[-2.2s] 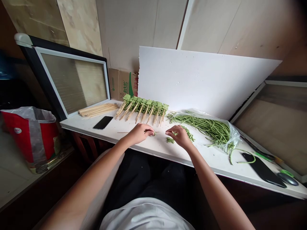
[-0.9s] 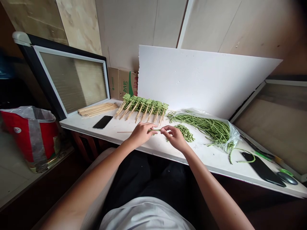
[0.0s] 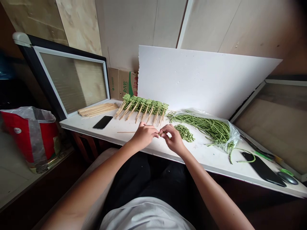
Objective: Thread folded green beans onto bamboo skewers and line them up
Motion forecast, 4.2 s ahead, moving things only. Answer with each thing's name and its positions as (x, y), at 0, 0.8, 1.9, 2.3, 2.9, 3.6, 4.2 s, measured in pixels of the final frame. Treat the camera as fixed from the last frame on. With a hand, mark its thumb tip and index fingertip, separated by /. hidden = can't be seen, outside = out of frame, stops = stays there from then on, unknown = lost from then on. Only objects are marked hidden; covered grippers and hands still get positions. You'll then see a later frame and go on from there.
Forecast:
short green bean piece: hidden (170, 133) (159, 132) (162, 132) (160, 135) hidden hidden
left hand: (157, 133)/(158, 137) (157, 130)/(157, 133) (158, 136)/(162, 125) (158, 131)/(158, 131) (153, 135)/(154, 141) (154, 131)/(152, 136) (154, 132)/(156, 133)
right hand: (160, 132)/(159, 134) (165, 131)/(166, 132) (161, 132)/(161, 133) (160, 133)/(160, 132) (161, 136)/(159, 139) (169, 128)/(170, 129) (170, 129)/(169, 137)

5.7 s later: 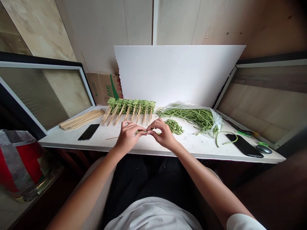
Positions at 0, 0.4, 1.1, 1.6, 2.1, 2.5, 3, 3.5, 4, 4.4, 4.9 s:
short green bean piece: hidden hidden hidden hidden hidden hidden hidden (175, 124) (146, 133) (149, 127) (160, 120)
left hand: (146, 130)/(145, 132) (148, 131)/(145, 130) (148, 130)/(149, 132) (146, 129)/(147, 127) (144, 131)/(145, 136) (143, 132)/(144, 138) (140, 124)/(141, 127) (140, 128)/(139, 127) (146, 131)/(144, 130) (135, 132)/(134, 130) (117, 133)/(119, 134)
right hand: (146, 131)/(147, 132) (149, 129)/(149, 132) (149, 129)/(147, 128) (148, 130)/(150, 128) (150, 129)/(147, 133) (152, 129)/(153, 130) (165, 123)/(164, 124) (172, 123)/(171, 124) (145, 134)/(145, 133) (150, 129)/(149, 128) (161, 119)/(159, 120)

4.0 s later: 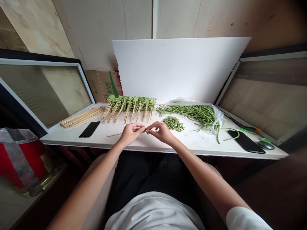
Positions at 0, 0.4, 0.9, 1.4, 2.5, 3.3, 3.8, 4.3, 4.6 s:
bamboo skewer with green bean pieces: (128, 132) (129, 132) (131, 129) (137, 117) (140, 117) stops
short green bean piece: (146, 130) (150, 124) (160, 117) (165, 111) (162, 110) stops
left hand: (146, 128)/(144, 127) (135, 130)/(134, 128) (118, 131)/(120, 131) (120, 120)/(121, 121) (122, 121)/(125, 122) (121, 122)/(126, 123) (121, 122)/(126, 124) (122, 124)/(128, 126) (120, 125)/(127, 124)
right hand: (145, 131)/(145, 130) (150, 126)/(149, 125) (162, 116)/(160, 117) (167, 111)/(166, 111) (169, 109)/(167, 110) (167, 110)/(165, 110) (166, 110)/(165, 110) stops

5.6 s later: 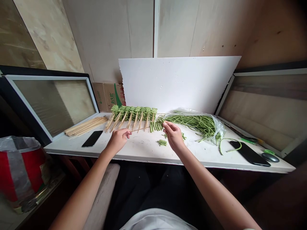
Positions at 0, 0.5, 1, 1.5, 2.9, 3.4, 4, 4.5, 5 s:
bamboo skewer with green bean pieces: (144, 128) (143, 129) (144, 129) (144, 128) (139, 125) (140, 126) (141, 126) stops
short green bean piece: hidden hidden hidden hidden (161, 141) (159, 139) (165, 122) stops
right hand: (163, 124)/(163, 125) (162, 125)/(161, 125) (161, 124)/(160, 126) (162, 123)/(161, 124) (160, 142)/(161, 141) (161, 139)/(160, 140) (168, 121)/(165, 121) stops

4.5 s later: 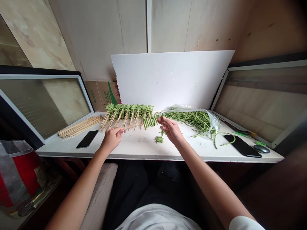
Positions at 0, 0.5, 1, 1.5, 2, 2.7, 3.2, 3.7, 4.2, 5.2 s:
short green bean piece: hidden hidden hidden hidden hidden hidden (160, 135) (158, 123) (158, 119) (158, 120)
right hand: (163, 118)/(161, 118) (163, 118)/(161, 119) (164, 118)/(162, 118) (161, 120)/(160, 121) (158, 122)/(157, 124) (160, 134)/(158, 134) (161, 135)/(158, 136) (158, 127)/(158, 124) (163, 118)/(161, 119) (162, 119)/(159, 119)

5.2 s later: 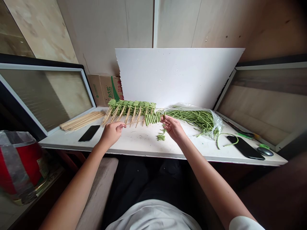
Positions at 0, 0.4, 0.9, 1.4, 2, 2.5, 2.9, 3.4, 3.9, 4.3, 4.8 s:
short green bean piece: hidden hidden hidden hidden hidden hidden hidden (160, 135) (164, 121) (163, 117) (163, 118)
right hand: (165, 117)/(163, 116) (166, 117)/(164, 117) (164, 118)/(163, 119) (165, 117)/(164, 117) (163, 119)/(162, 120) (161, 119)/(161, 121) (159, 128)/(159, 128) (159, 136)/(160, 137) (164, 121)/(164, 121) (165, 118)/(162, 118) (165, 117)/(162, 118)

